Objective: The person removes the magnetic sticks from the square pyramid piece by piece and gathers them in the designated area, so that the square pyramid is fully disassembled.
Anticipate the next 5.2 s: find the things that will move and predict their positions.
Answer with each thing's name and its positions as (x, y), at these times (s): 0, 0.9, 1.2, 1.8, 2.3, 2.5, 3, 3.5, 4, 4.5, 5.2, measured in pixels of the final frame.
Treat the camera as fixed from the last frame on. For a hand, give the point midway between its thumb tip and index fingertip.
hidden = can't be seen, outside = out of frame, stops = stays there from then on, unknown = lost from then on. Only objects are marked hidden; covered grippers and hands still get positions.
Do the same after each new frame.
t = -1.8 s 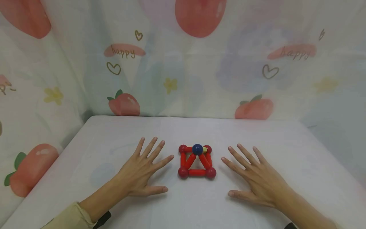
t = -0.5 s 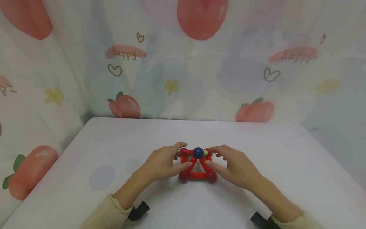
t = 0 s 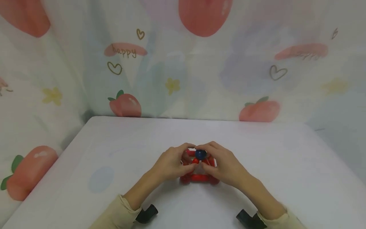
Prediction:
blue magnetic ball: (201, 154) (201, 153) (200, 153) (205, 151) (208, 150) (210, 149) (215, 145) (225, 143) (250, 138) (276, 142) (279, 148)
right hand: (205, 157) (205, 156) (207, 156) (208, 154) (211, 152) (213, 150) (217, 146) (227, 143) (252, 138) (278, 140) (281, 147)

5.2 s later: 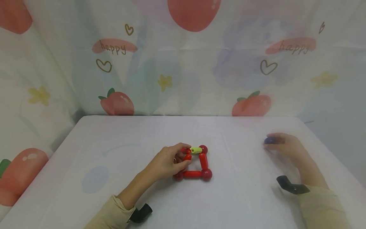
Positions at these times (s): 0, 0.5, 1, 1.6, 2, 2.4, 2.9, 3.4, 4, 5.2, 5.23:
red magnetic stick: (188, 158) (186, 160) (189, 162) (181, 162) (174, 164) (174, 164) (172, 166) (168, 169) (161, 164) (147, 141) (147, 141)
left hand: (197, 156) (197, 156) (199, 157) (190, 161) (180, 162) (179, 162) (177, 165) (173, 170) (167, 164) (154, 141) (154, 141)
right hand: (272, 141) (267, 130) (219, 166) (215, 174) stops

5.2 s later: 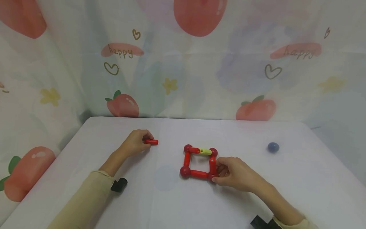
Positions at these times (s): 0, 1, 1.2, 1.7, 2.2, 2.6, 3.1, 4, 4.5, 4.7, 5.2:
red magnetic stick: (213, 165) (213, 165) (213, 165) (208, 172) (203, 173) (201, 174) (190, 168) (152, 150) (150, 148) stops
left hand: (158, 143) (180, 151) (198, 163) (216, 174) (208, 174) (206, 175) (193, 168) (156, 151) (154, 149) (154, 149) (157, 148)

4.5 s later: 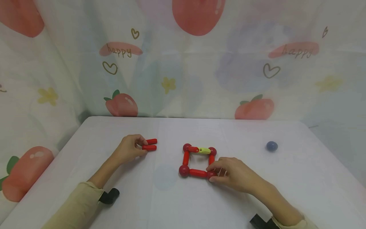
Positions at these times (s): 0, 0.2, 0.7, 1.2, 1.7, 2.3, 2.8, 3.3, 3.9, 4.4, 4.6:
red magnetic stick: (193, 149) (193, 149) (195, 152) (195, 157) (197, 161) (188, 159) (178, 160) (175, 163) (176, 166) (174, 165) (172, 165)
yellow-green magnetic stick: (204, 150) (204, 150) (206, 152) (205, 156) (208, 160) stops
square magnetic stick-and-ball frame: (198, 162) (199, 161) (201, 164) (201, 169) (205, 173) stops
red magnetic ball: (212, 175) (212, 175) (215, 176) (218, 179) (224, 184) (227, 180) stops
left hand: (153, 149) (153, 148) (156, 147) (200, 159) (208, 162) (198, 157) (185, 160) (181, 163) (182, 168) (181, 169) (178, 168)
right hand: (214, 178) (215, 177) (219, 178) (221, 181) (226, 186) (229, 183) stops

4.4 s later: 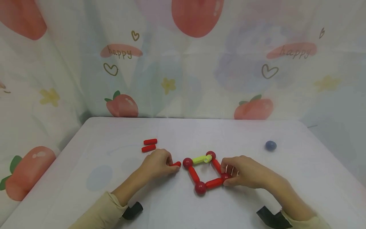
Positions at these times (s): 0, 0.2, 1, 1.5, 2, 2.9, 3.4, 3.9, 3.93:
red magnetic stick: (174, 165) (172, 164) (146, 158) (147, 154) stops
yellow-green magnetic stick: (208, 159) (208, 159) (208, 159) (208, 159) (208, 159) (201, 166) (194, 163) (185, 162) (185, 162)
square magnetic stick-and-ball frame: (206, 172) (206, 172) (206, 171) (206, 172) (206, 172) (202, 180) (202, 184) stops
left hand: (182, 168) (179, 167) (155, 159) (155, 156) (154, 155) (207, 170) (204, 166) (192, 162) (191, 162)

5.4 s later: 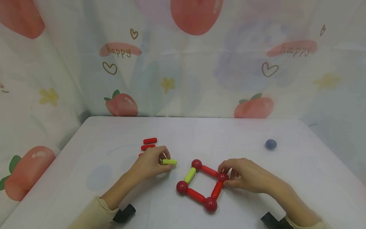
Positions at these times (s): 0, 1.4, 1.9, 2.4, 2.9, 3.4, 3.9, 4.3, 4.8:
yellow-green magnetic stick: (169, 162) (147, 160) stops
square magnetic stick-and-ball frame: (203, 183) (203, 183) (200, 181) (196, 176) (193, 173) stops
red magnetic ball: (223, 178) (223, 178) (221, 177) (217, 171) (213, 167) stops
left hand: (177, 164) (155, 162) (193, 165) (216, 176) (216, 172) (217, 173) (215, 179) stops
right hand: (227, 180) (227, 181) (224, 180) (223, 174) (219, 169) (219, 171) (218, 174) (220, 171) (221, 169)

